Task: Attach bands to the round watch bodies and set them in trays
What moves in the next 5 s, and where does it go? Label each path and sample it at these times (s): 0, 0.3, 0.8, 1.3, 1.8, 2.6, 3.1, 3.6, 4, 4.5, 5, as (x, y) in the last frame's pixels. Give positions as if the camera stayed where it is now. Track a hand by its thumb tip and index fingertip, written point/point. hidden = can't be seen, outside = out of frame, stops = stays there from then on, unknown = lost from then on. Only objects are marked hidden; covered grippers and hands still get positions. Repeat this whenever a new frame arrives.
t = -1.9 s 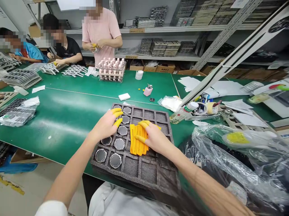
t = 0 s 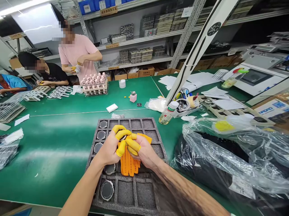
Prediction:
round black watch body: (123, 137) (123, 138) (125, 139) (113, 128) (117, 130) (125, 137) (127, 138) (128, 140) (127, 142) (126, 143) (118, 134)
long orange perforated strap: (128, 148) (128, 149) (128, 150) (121, 147) (131, 151) hidden hidden hidden hidden hidden (109, 128)
short orange buckle strap: hidden hidden hidden hidden (151, 149) (127, 147) (130, 147) (131, 151) (132, 153) (131, 146) (131, 140)
left hand: (125, 141)/(134, 134) (126, 142)/(134, 134) (127, 145)/(135, 134) (119, 129)/(115, 127) (119, 129)/(119, 123) (121, 141)/(133, 130) (125, 142)/(133, 131) (127, 145)/(137, 136) (128, 148)/(139, 138) (128, 148)/(138, 137) (112, 140)/(117, 135)
right hand: (124, 142)/(127, 143) (125, 143)/(128, 144) (127, 140)/(129, 146) (148, 140)/(149, 137) (154, 145)/(156, 147) (124, 143)/(126, 147) (128, 139)/(129, 144) (129, 142)/(131, 147) (129, 145)/(132, 148) (130, 142)/(129, 147) (134, 144)/(133, 145)

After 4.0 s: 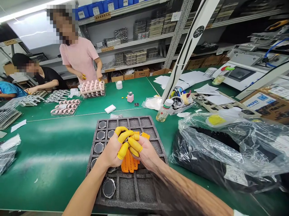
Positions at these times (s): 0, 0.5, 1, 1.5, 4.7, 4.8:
round black watch body: (126, 139) (126, 140) (116, 133) (109, 126) (112, 123) (112, 123)
round black watch body: (103, 124) (103, 124) (103, 124) (103, 124) (105, 185) (93, 182)
long orange perforated strap: hidden hidden (106, 129) (101, 123) (104, 118) (104, 118)
short orange buckle strap: (131, 148) (131, 141) (130, 136) (117, 128) (120, 129) (120, 129)
left hand: (128, 144)/(137, 133) (127, 144)/(136, 133) (112, 137)/(116, 132) (100, 121)/(103, 122) (112, 184)/(108, 168) (102, 180)/(97, 165)
right hand: (128, 140)/(131, 144) (129, 138)/(129, 143) (133, 140)/(132, 142) (124, 126)/(121, 124) (124, 107)/(125, 108) (127, 106)/(128, 107)

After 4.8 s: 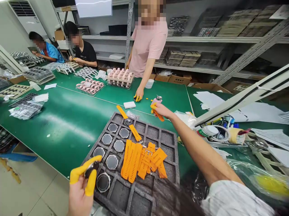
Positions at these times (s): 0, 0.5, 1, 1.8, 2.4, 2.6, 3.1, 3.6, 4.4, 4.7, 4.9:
round black watch body: (92, 169) (137, 137) (139, 142) (141, 147) (137, 138) (134, 136) (145, 149) (146, 152) (148, 159) stops
long orange perforated strap: (158, 115) (141, 156) (142, 156) (143, 160) (144, 162) (139, 169) hidden hidden hidden hidden hidden
short orange buckle strap: hidden hidden hidden hidden (163, 163) (167, 163) (151, 170) (151, 173) (150, 174) hidden hidden
left hand: (101, 174)/(101, 156) (134, 142)/(146, 135) (131, 141)/(151, 136) (140, 152)/(154, 142) (138, 142)/(133, 135) (139, 138)/(133, 132) (139, 150)/(154, 142) (137, 151)/(157, 146) (146, 162)/(164, 153) (143, 163)/(161, 155) unknown
right hand: (152, 108)/(152, 110) (138, 153)/(136, 154) (142, 148)/(138, 152) (146, 151)/(141, 153) (163, 158)/(169, 156) (164, 156)/(169, 161) (151, 161)/(145, 161) (149, 160)/(144, 162) (153, 161)/(149, 166) (157, 163)/(149, 166) (152, 162)/(146, 162)

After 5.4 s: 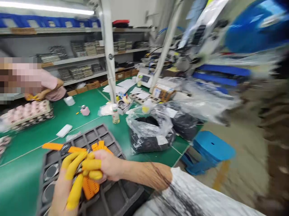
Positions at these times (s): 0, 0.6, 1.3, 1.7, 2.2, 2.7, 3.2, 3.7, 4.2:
round black watch body: (82, 170) (83, 170) (83, 170) (83, 169) (82, 168) (49, 156) (52, 159) stops
short orange buckle strap: hidden (88, 180) hidden hidden (87, 177) (63, 155) (65, 157) stops
bunch of orange straps: (91, 187) (91, 187) (91, 187) (91, 187) (91, 187) (91, 187) (91, 187) (82, 189) (82, 193)
right hand: (77, 168)/(85, 173) (77, 173)/(87, 173) (78, 169)/(88, 175) (77, 170)/(86, 174) (75, 170)/(83, 171) (73, 155)/(70, 156) (71, 156)/(69, 155) outside/(66, 208) (50, 211)/(68, 212)

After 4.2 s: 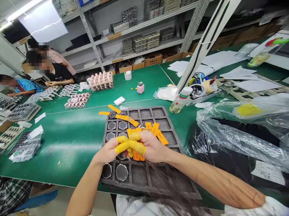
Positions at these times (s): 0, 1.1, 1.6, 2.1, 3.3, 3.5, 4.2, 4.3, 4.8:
round black watch body: (123, 125) hidden hidden (134, 130) (134, 131) (134, 131) (120, 122) (123, 123) (136, 130)
short orange buckle strap: hidden hidden hidden hidden hidden hidden (156, 129) (168, 122) (142, 138)
left hand: (127, 146)/(130, 155) (123, 129)/(122, 128) unknown
right hand: (124, 149)/(130, 156) (139, 137)/(139, 132) unknown

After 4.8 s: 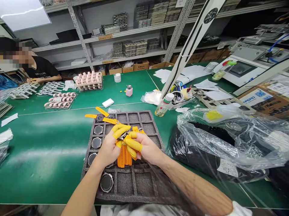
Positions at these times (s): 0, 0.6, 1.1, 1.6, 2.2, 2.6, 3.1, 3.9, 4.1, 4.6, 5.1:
round black watch body: (124, 135) (126, 136) (129, 139) (108, 125) (110, 131) stops
round black watch body: (98, 130) (98, 130) (98, 130) (98, 130) (98, 130) (98, 130) (102, 132) (111, 139) (112, 139) stops
long orange perforated strap: hidden hidden hidden (95, 123) (101, 128) (97, 125) stops
short orange buckle strap: (130, 145) (131, 145) (127, 135) (124, 127) (123, 132) stops
long orange perforated strap: hidden hidden hidden hidden hidden hidden (120, 144) (115, 152) (117, 151) (115, 153) (117, 154)
left hand: (121, 139)/(131, 127) (125, 142)/(135, 129) (129, 145)/(134, 131) (88, 129)/(95, 128) (99, 124)/(100, 127) (96, 136)/(96, 135) (99, 135)/(97, 133) (108, 144)/(116, 134) (106, 144)/(117, 131) (110, 144)/(118, 131) (112, 144)/(119, 132)

